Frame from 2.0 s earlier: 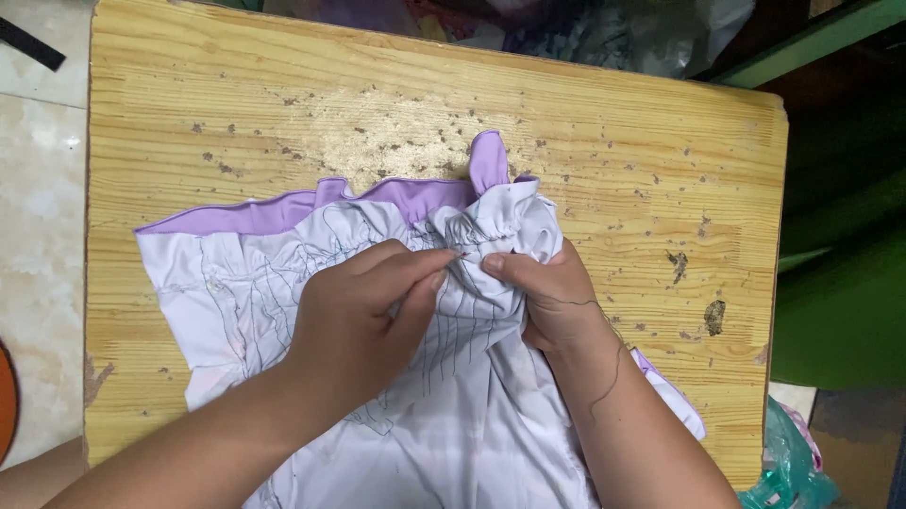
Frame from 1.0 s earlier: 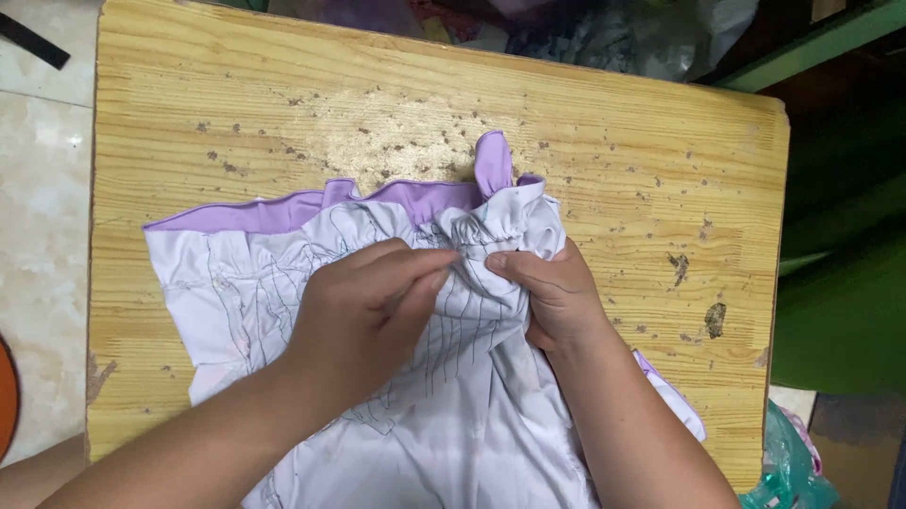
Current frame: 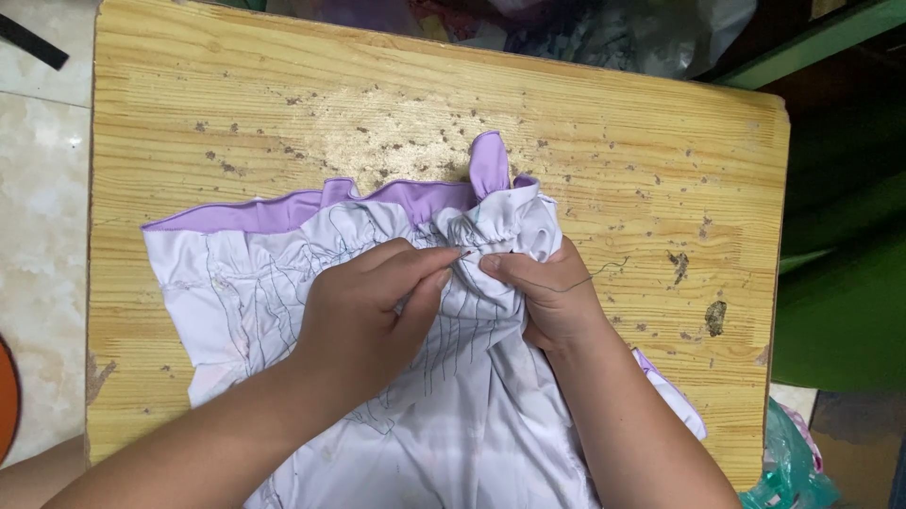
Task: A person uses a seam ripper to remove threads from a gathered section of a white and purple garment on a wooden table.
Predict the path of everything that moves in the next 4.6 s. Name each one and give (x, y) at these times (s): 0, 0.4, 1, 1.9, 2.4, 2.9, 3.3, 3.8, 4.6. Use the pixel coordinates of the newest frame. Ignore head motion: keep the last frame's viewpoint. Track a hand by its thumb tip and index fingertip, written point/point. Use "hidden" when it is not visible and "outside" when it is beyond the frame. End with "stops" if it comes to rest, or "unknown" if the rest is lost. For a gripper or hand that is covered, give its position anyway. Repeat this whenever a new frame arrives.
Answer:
white and purple gathered garment: (415, 361) (416, 363) (408, 340) (413, 361) stops
white-handled seam ripper: (399, 307) (406, 323) (435, 449) (399, 306) (398, 305) (397, 304) (396, 304) (402, 309) hidden
left hand: (433, 276)/(456, 256) (452, 292)/(476, 280) (502, 479)/(479, 496) (434, 274)/(456, 255) (461, 301)/(484, 294) (440, 280)/(459, 267) (438, 271)/(456, 254) (449, 281)/(470, 264) (451, 280)/(472, 264)
right hand: (481, 265)/(485, 238) (491, 272)/(504, 260) (489, 249)/(490, 220) (491, 251)/(491, 234) (492, 257)/(491, 229) (493, 252)/(492, 229) (491, 254)/(490, 229) stops

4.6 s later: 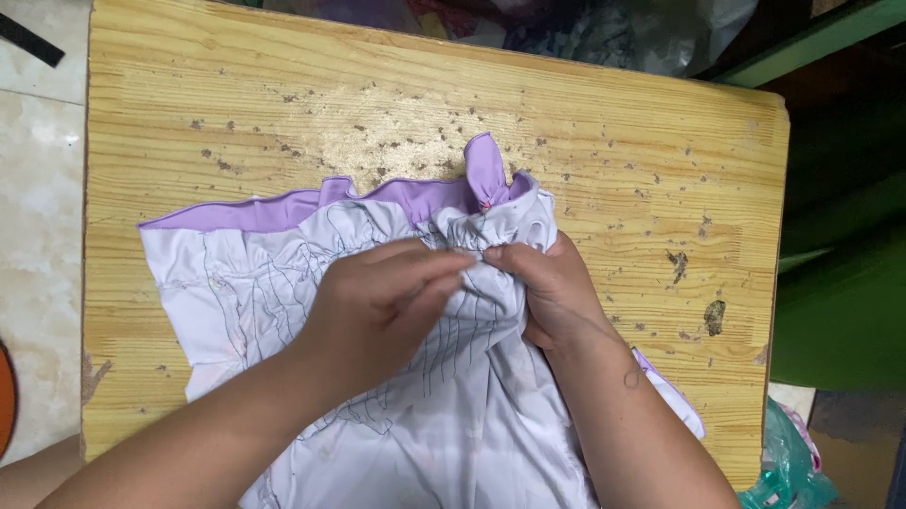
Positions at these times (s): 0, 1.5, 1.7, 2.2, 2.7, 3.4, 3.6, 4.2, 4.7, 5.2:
white-handled seam ripper: hidden (411, 255) (405, 245) (444, 276) (445, 274) (432, 268) (427, 266) (416, 261) (394, 242) (421, 254)
left hand: (451, 279)/(472, 263) (436, 254)/(427, 276) (427, 242)/(420, 266) (427, 288)/(445, 260) (426, 282)/(447, 253) (448, 301)/(475, 284) (477, 414)/(511, 425) (441, 262)/(438, 274) (419, 239)/(421, 251) (432, 256)/(427, 252)
right hand: (487, 256)/(490, 234) (470, 277)/(472, 249) (469, 273)/(476, 241) (483, 257)/(489, 239) (481, 258)/(484, 238) (487, 255)/(491, 232) (489, 251)/(487, 220) (469, 278)/(467, 252) (463, 281)/(466, 259) (464, 272)/(465, 243)

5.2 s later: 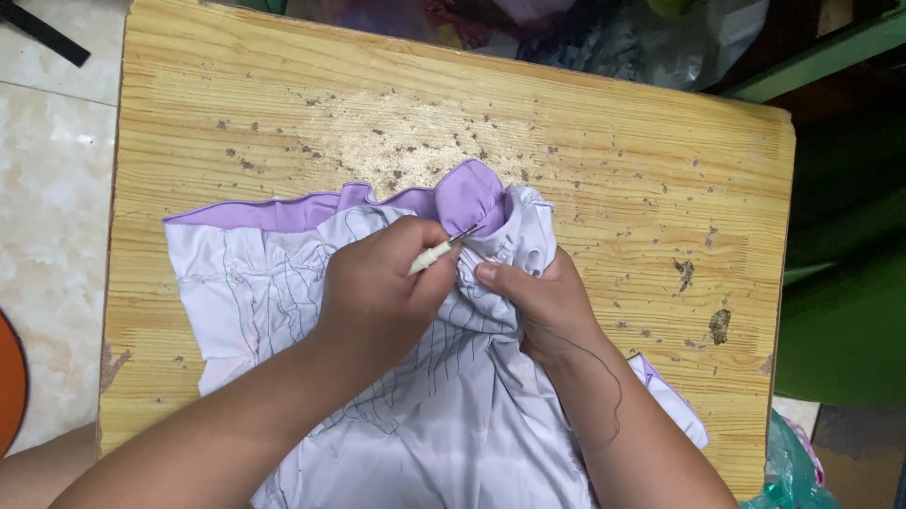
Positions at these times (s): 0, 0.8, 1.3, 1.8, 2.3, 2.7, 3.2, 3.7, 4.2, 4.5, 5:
white and purple gathered garment: (419, 366) (424, 366) (423, 362) (422, 359) (421, 360) (412, 321) (421, 359) stops
white-handled seam ripper: (436, 253) (461, 271) (467, 266) (475, 270) (472, 268) (439, 424) (463, 263) (460, 261) (471, 269) (462, 260) (462, 262)
left hand: (447, 255)/(442, 252) (437, 287)/(458, 260) (446, 274)/(466, 259) (447, 278)/(467, 270) (449, 276)/(469, 265) (508, 421)/(456, 434) (440, 278)/(459, 260) (435, 276)/(457, 256) (449, 278)/(467, 270) (443, 267)/(461, 259) (453, 269)/(468, 259)
right hand: (477, 272)/(478, 245) (491, 252)/(492, 227) (494, 249)/(493, 228) (494, 248)/(495, 236) (493, 248)/(490, 225) (494, 248)/(492, 212) (486, 253)/(491, 229) (487, 251)/(491, 223) (488, 250)/(493, 228) stops

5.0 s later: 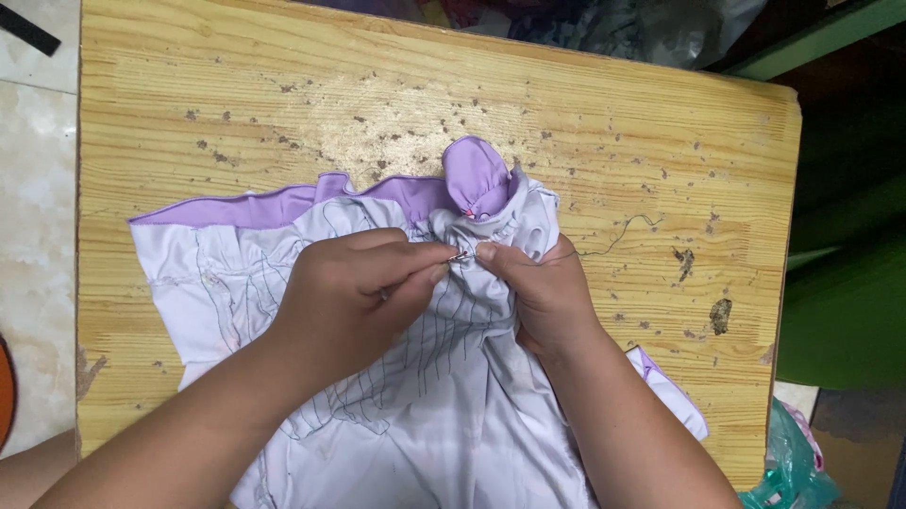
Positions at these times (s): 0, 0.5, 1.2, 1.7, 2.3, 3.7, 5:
left hand: (438, 269)/(453, 258) (430, 265)/(448, 255) (437, 276)/(459, 258) (426, 265)/(441, 264) (426, 265)/(445, 262) (163, 313)/(240, 418) (422, 261)/(441, 255)
right hand: (477, 248)/(481, 226) (477, 247)/(484, 228) (477, 249)/(481, 224) (478, 244)/(481, 232) (477, 247)/(481, 226) (518, 214)/(521, 194) (484, 245)/(491, 211)

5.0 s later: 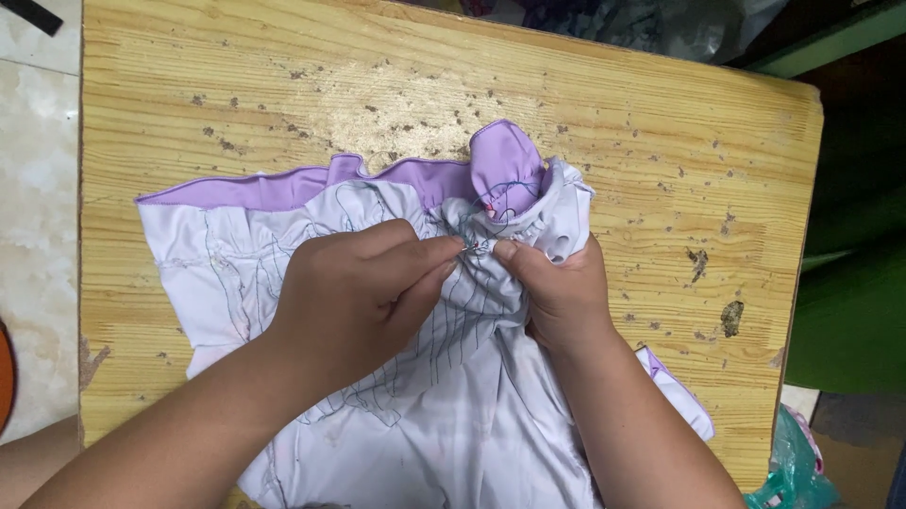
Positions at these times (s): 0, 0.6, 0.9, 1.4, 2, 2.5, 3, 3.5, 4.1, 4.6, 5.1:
white and purple gathered garment: (416, 359) (414, 342) (423, 315) (419, 350) (414, 354) (414, 355) (413, 332) (409, 359) (409, 363) (406, 361) (417, 362)
white-handled seam ripper: (459, 256) (424, 405) (397, 355) (347, 268) (465, 255) (466, 256) (418, 458) (425, 253) (423, 252) (434, 262) (450, 260)
left hand: (438, 261)/(458, 255) (489, 416)/(508, 434) (465, 392)/(493, 380) (399, 263)/(425, 242) (441, 263)/(465, 246) (448, 262)/(469, 244) outside (455, 260)/(466, 243) (425, 266)/(426, 264) (433, 276)/(443, 279) (447, 269)/(460, 254)
right hand: (499, 244)/(507, 208) (496, 236)/(509, 224) (511, 227)/(517, 220) (508, 231)/(514, 199) (501, 242)/(500, 226) (499, 243)/(496, 211) (504, 224)/(503, 198) (486, 250)/(489, 226) (484, 268)/(477, 234) (484, 260)/(485, 230) (500, 241)/(498, 202)

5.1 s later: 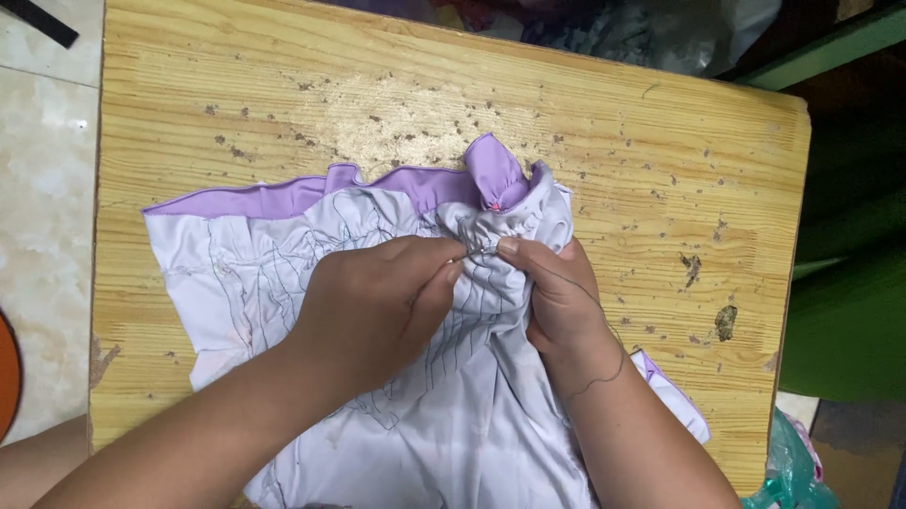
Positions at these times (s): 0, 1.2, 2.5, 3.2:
white-handled seam ripper: (452, 262) (462, 268) (369, 227) (377, 257)
left hand: (449, 270)/(461, 256) (456, 277)/(470, 262) (376, 233)/(398, 216) (419, 254)/(425, 223)
right hand: (499, 245)/(497, 208) (494, 245)/(501, 224) (456, 280)/(457, 261) (479, 260)/(482, 219)

